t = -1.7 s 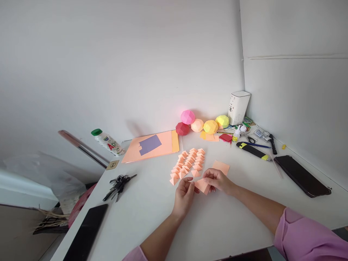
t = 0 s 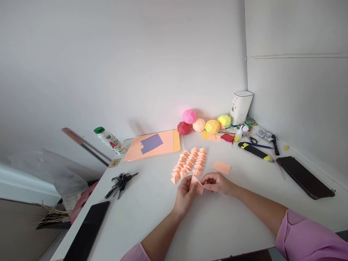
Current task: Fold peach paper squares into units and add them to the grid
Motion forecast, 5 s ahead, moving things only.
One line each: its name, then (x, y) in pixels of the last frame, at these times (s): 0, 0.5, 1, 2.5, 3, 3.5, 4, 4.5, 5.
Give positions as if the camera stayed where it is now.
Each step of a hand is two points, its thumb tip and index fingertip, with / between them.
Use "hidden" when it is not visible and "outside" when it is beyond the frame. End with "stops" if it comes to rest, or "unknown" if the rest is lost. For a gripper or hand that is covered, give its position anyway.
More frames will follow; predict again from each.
left hand: (197, 182)/(196, 178) (201, 187)/(201, 180) (202, 188)/(197, 184) (201, 186)/(203, 183) (201, 186)/(203, 191) stops
right hand: (203, 187)/(201, 185) (204, 191)/(198, 181) (203, 188)/(210, 186) (204, 184)/(208, 185) (204, 182)/(206, 178) (205, 180)/(204, 181) (205, 181)/(205, 182) (205, 180)/(207, 181) (206, 177)/(206, 180)

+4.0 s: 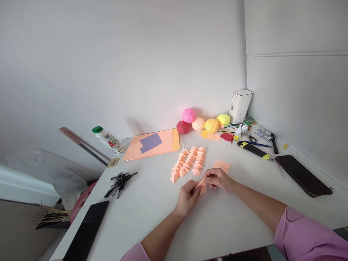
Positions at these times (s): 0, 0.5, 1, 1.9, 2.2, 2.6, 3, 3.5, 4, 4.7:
left hand: (201, 186)/(202, 193) (201, 186)/(201, 194) (201, 186)/(202, 192) (202, 186)/(201, 191) (200, 187)/(198, 193) (199, 184)/(199, 187) (198, 183)/(198, 182) (198, 182)/(198, 187) (196, 182)/(198, 191) (200, 187)/(198, 191)
right hand: (205, 179)/(204, 181) (205, 179)/(206, 180) (206, 176)/(206, 179) (203, 186)/(204, 187) (203, 186)/(204, 188) (203, 184)/(204, 185) (203, 182)/(203, 184) (202, 182)/(202, 184) (203, 183)/(203, 185) (202, 186)/(203, 188)

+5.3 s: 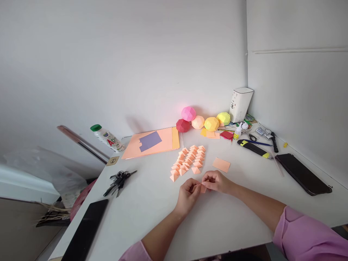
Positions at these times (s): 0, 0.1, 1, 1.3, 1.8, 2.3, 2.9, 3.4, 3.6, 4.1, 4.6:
peach origami paper piece: (202, 188) (202, 188) (200, 185) (201, 187) (198, 185) (199, 182) (200, 185) (200, 187) (200, 187) (200, 189) (196, 179)
left hand: (202, 184)/(201, 188) (202, 185)/(201, 189) (197, 183)/(196, 187) (198, 184)/(197, 189) (192, 178)/(196, 181) (193, 179)/(197, 179) (199, 183)/(199, 178) (200, 184)/(199, 179) (200, 184)/(200, 179) (200, 184)/(201, 181) (198, 182)/(195, 176)
right hand: (203, 184)/(204, 185) (203, 185)/(204, 186) (203, 181)/(204, 183) (204, 182)/(206, 184) (203, 178)/(206, 180) (204, 177)/(202, 175) (203, 181)/(201, 179) (202, 182)/(201, 182) (202, 182)/(201, 182) (202, 182)/(200, 182) (202, 185)/(205, 186)

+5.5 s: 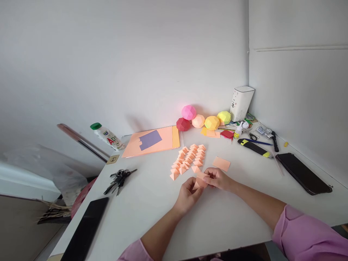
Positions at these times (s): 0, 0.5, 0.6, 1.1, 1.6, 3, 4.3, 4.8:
left hand: (203, 186)/(199, 186) (200, 186)/(201, 175) (200, 185)/(200, 174) (201, 183)/(202, 180) (201, 184)/(204, 186) (200, 183)/(202, 189) stops
right hand: (203, 179)/(209, 180) (203, 184)/(208, 184) (203, 183)/(207, 184) (203, 179)/(207, 180) (203, 178)/(204, 176) (205, 173)/(205, 178) (203, 179)/(201, 181) (203, 179)/(202, 182)

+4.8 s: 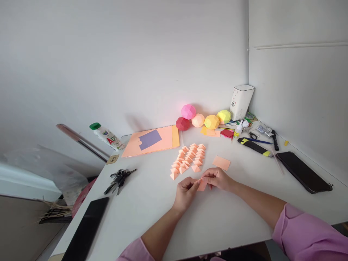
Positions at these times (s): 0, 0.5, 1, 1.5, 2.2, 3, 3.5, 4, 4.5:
left hand: (199, 181)/(200, 188) (201, 183)/(199, 188) (196, 181)/(195, 182) (201, 186)/(199, 190) (196, 181)/(196, 185) (193, 177)/(195, 182) (199, 183)/(197, 178) (199, 184)/(200, 177) (200, 187)/(200, 178)
right hand: (203, 179)/(202, 181) (202, 182)/(202, 184) (204, 178)/(205, 181) (205, 185)/(206, 186) (203, 178)/(204, 181) (204, 175)/(203, 178) (204, 181)/(200, 177) (203, 186)/(206, 188) (204, 186)/(213, 187)

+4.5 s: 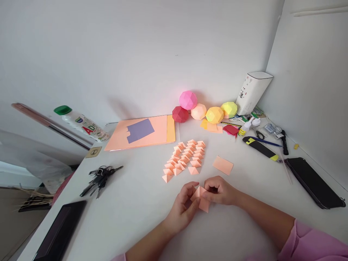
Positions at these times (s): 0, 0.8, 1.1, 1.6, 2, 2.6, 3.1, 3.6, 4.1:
left hand: (199, 198)/(199, 186) (199, 199)/(203, 183) (201, 200)/(206, 185) (199, 198)/(203, 184) (199, 198)/(203, 185) (200, 199)/(206, 195) (202, 199)/(207, 203) (202, 199)/(203, 208) (202, 199)/(206, 203)
right hand: (203, 195)/(214, 196) (203, 196)/(210, 197) (203, 195)/(209, 196) (204, 196)/(211, 195) (204, 197)/(210, 195) (204, 196)/(208, 193) (203, 196)/(206, 193) stops

